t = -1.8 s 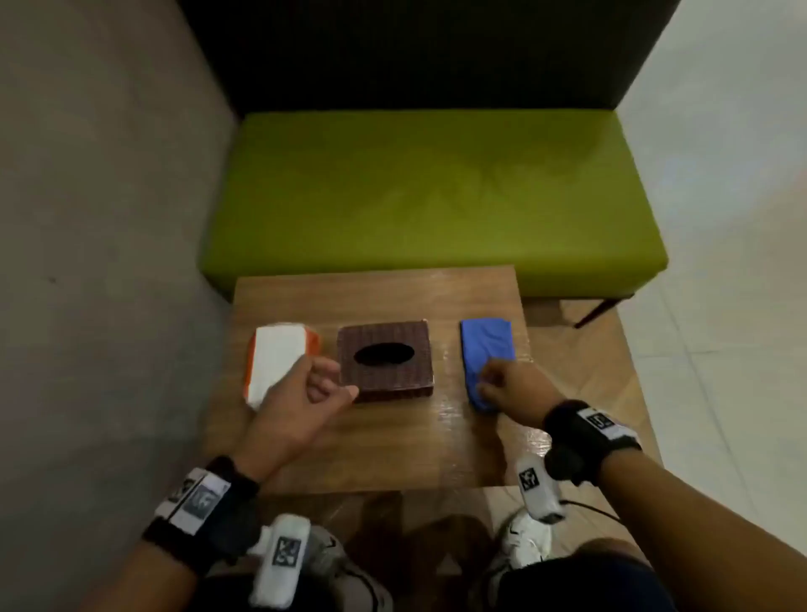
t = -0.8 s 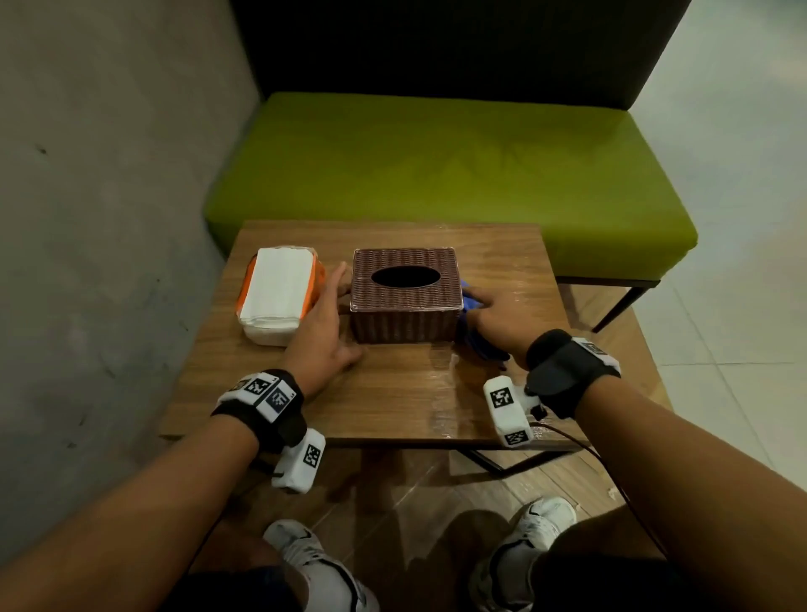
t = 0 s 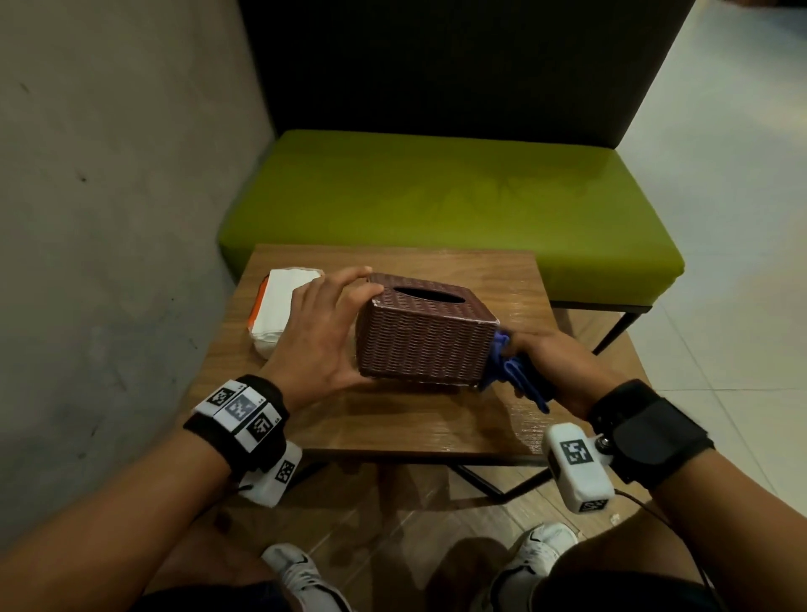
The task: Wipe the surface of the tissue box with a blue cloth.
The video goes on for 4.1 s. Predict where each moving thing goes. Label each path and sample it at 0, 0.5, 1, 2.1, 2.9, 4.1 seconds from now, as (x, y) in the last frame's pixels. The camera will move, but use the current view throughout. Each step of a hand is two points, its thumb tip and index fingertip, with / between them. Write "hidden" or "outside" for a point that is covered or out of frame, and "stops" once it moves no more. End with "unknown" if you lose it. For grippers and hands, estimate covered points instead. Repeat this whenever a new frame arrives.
brown woven tissue box: (425, 331) (452, 334) (426, 334) (429, 338) (420, 334) (414, 312)
blue cloth: (512, 367) (404, 317) (418, 304) (500, 323) (479, 339) (428, 341)
left hand: (400, 375)/(378, 289) (397, 352)/(381, 309) (407, 371)/(388, 304) (405, 381)/(376, 294) (388, 352)/(367, 269) (401, 302)/(400, 311)
right hand: (509, 352)/(482, 340) (408, 388)/(394, 309) (435, 357)/(422, 301) (514, 311)/(495, 280) (472, 356)/(469, 326) (433, 405)/(421, 357)

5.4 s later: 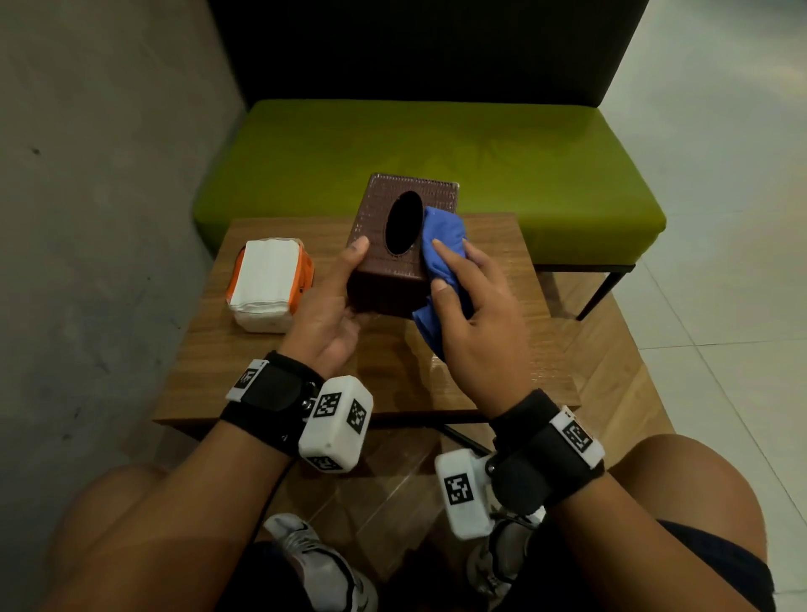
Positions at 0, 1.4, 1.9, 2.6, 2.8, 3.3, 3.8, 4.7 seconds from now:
brown woven tissue box: (401, 244) (394, 289) (376, 294) (399, 293) (403, 292) (408, 278) (388, 275) (403, 283)
blue cloth: (441, 268) (459, 281) (446, 297) (463, 298) (478, 300) (476, 306) (440, 316) (438, 313)
left hand: (368, 248)/(379, 252) (365, 280)/(373, 282) (349, 301)/(355, 291) (369, 295)/(379, 291) (368, 291)/(382, 284) (359, 293)/(370, 294) (363, 282)/(368, 289) (363, 271)/(374, 278)
right hand: (442, 280)/(439, 242) (461, 298)/(451, 273) (449, 309)/(444, 285) (464, 315)/(451, 293) (493, 276)/(476, 259) (498, 275)/(484, 254) (446, 325)/(437, 295) (432, 358)/(414, 334)

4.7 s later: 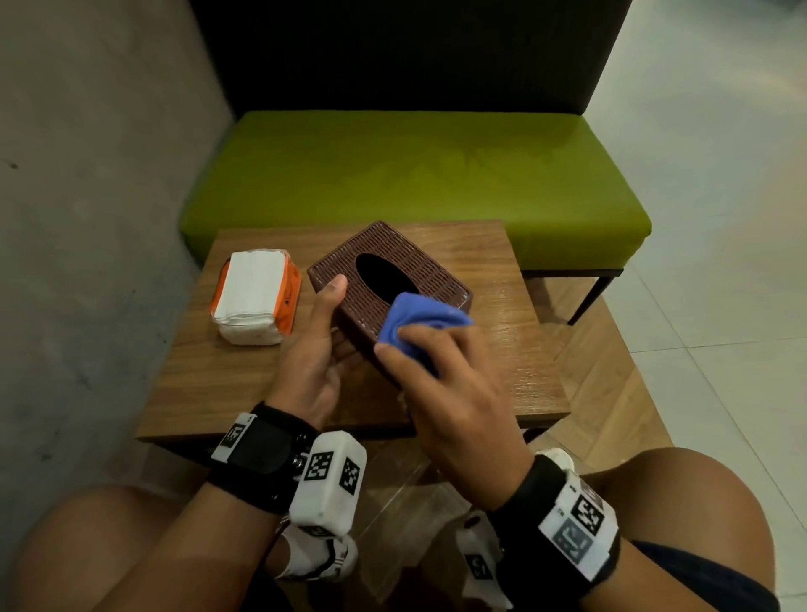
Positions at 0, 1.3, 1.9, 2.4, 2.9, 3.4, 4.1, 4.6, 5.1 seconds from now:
brown woven tissue box: (387, 293) (385, 287) (382, 290) (387, 329) (385, 299) (386, 289) (381, 247) (382, 264) (390, 252)
blue cloth: (420, 323) (466, 287) (436, 290) (393, 255) (443, 298) (433, 275) (414, 214) (436, 276) (444, 279)
left hand: (346, 281)/(358, 288) (345, 282)/(352, 277) (343, 289)/(352, 284) (368, 305)/(363, 290) (348, 295)/(354, 281) (352, 285)/(358, 281) (348, 241)/(358, 247) (345, 257)/(350, 259) (345, 254)/(349, 254)
right hand: (415, 369)/(396, 345) (466, 320)/(459, 309) (439, 330)/(436, 307) (410, 277)/(401, 269) (442, 285)/(439, 285) (436, 261)/(431, 263) (423, 226)/(421, 229) (447, 279)/(442, 273) (451, 307)/(444, 298)

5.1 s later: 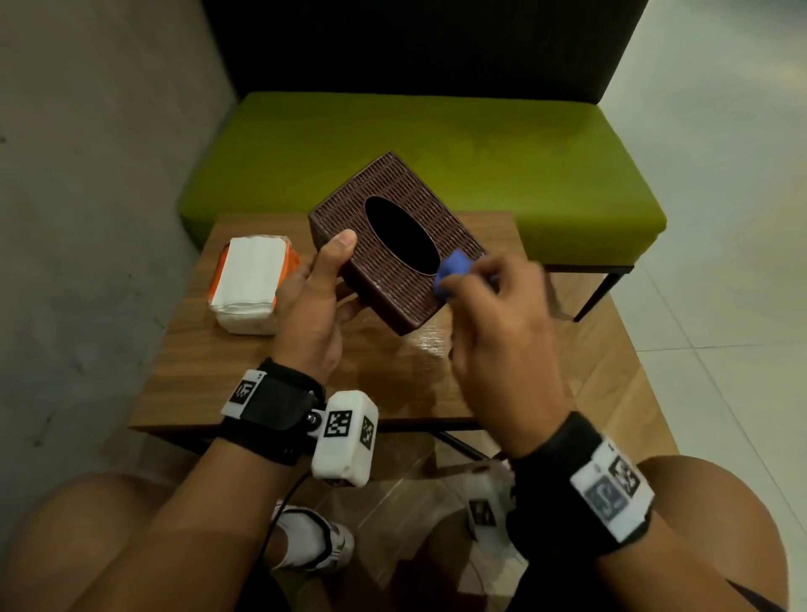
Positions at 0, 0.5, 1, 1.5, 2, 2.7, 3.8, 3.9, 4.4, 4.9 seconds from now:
brown woven tissue box: (396, 241) (389, 238) (391, 222) (407, 253) (424, 268) (415, 280) (414, 276) (401, 283) (402, 284) (424, 262)
blue cloth: (453, 271) (415, 314) (406, 269) (430, 300) (473, 322) (417, 363) (404, 350) (475, 321) (483, 297) (415, 338)
left hand: (348, 242)/(352, 243) (345, 244)/(347, 242) (353, 237)/(360, 244) (369, 298)/(376, 289) (369, 304)/(370, 298) (376, 325)/(375, 317) (375, 323)/(379, 316) (367, 330)/(368, 314) (370, 327)/(369, 312) (383, 313)/(387, 303)
right hand: (460, 301)/(452, 292) (434, 339)/(420, 331) (416, 284)/(411, 286) (445, 319)/(432, 312) (472, 326)/(461, 316) (431, 359)/(431, 335) (423, 347)/(426, 327) (488, 311)/(492, 290) (483, 322)/(488, 294) (438, 354)/(435, 321)

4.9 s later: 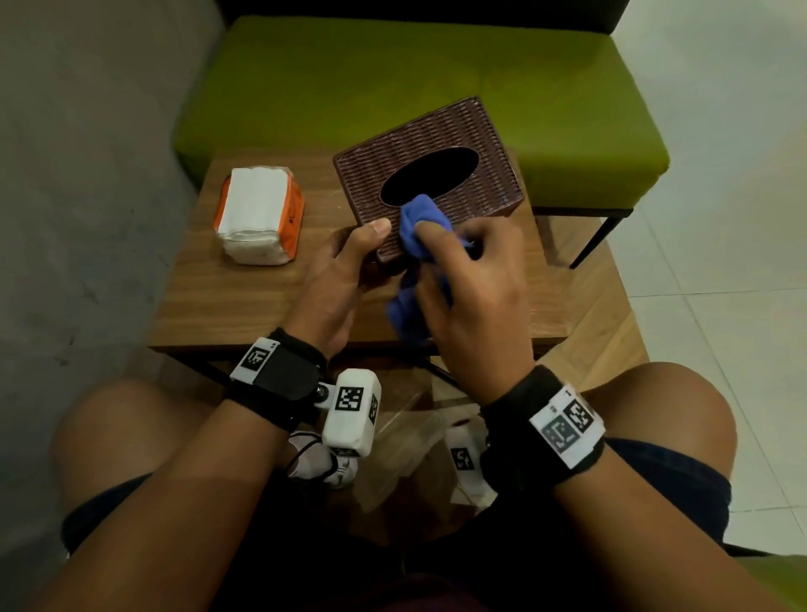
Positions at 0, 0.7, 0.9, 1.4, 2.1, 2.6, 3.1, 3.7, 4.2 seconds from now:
brown woven tissue box: (427, 180) (419, 202) (427, 206) (414, 212) (421, 204) (409, 197) (437, 224) (436, 239) (426, 242)
blue cloth: (419, 250) (490, 200) (440, 258) (502, 150) (402, 205) (504, 235) (517, 268) (514, 266) (504, 242)
left hand: (388, 227)/(390, 226) (385, 243)/(387, 234) (390, 250)/(388, 237) (383, 259)/(372, 227) (389, 252)/(373, 234) (348, 206)/(365, 205) (382, 267)/(369, 212) (424, 324)/(347, 189) (408, 307)/(371, 209)
right hand: (440, 264)/(438, 234) (491, 219)/(494, 203) (465, 250)/(461, 231) (502, 173)/(496, 147) (421, 227)/(407, 201) (523, 191)/(511, 161) (535, 207)/(519, 190) (536, 207)/(517, 202) (518, 195)/(521, 171)

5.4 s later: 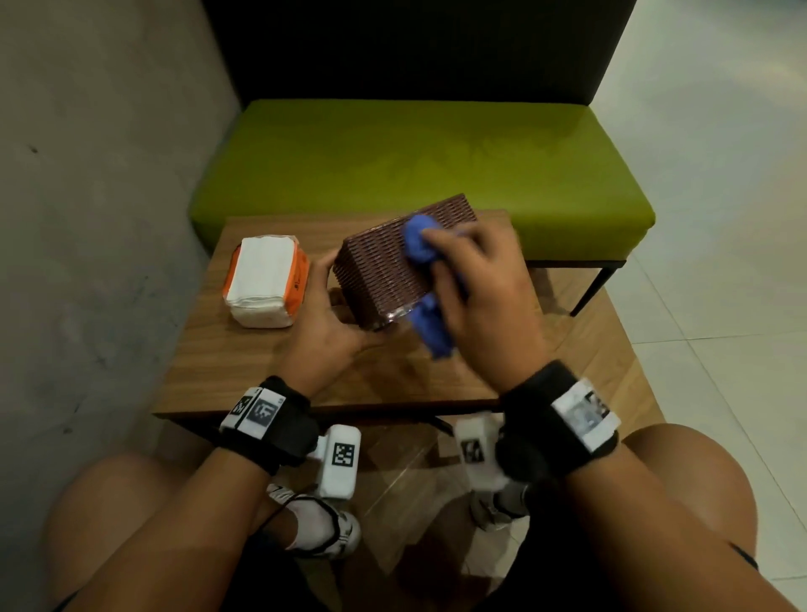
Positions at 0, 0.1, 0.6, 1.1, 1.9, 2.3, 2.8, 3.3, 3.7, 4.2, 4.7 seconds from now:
brown woven tissue box: (401, 261) (406, 261) (416, 255) (410, 265) (398, 273) (398, 263) (390, 266) (399, 269) (422, 273) (411, 265) (437, 254)
blue cloth: (426, 271) (481, 240) (500, 248) (487, 261) (439, 248) (457, 240) (526, 276) (479, 328) (498, 320) (525, 253) (420, 270)
left hand: (407, 329)/(356, 250) (406, 333)/(352, 250) (404, 332)/(350, 252) (409, 338)/(345, 249) (410, 337)/(353, 259) (417, 321)/(360, 245) (405, 339)/(350, 263) (400, 320)/(329, 252) (409, 340)/(360, 231) (402, 345)/(346, 262) (418, 328)/(370, 254)
right hand: (447, 264)/(439, 236) (494, 236)/(491, 215) (516, 218)/(504, 200) (505, 233)/(494, 212) (461, 259)/(452, 235) (485, 248)/(481, 221) (546, 250)/(542, 228) (501, 286)/(488, 275) (517, 277)/(506, 265) (533, 251)/(543, 218) (438, 305)/(430, 278)

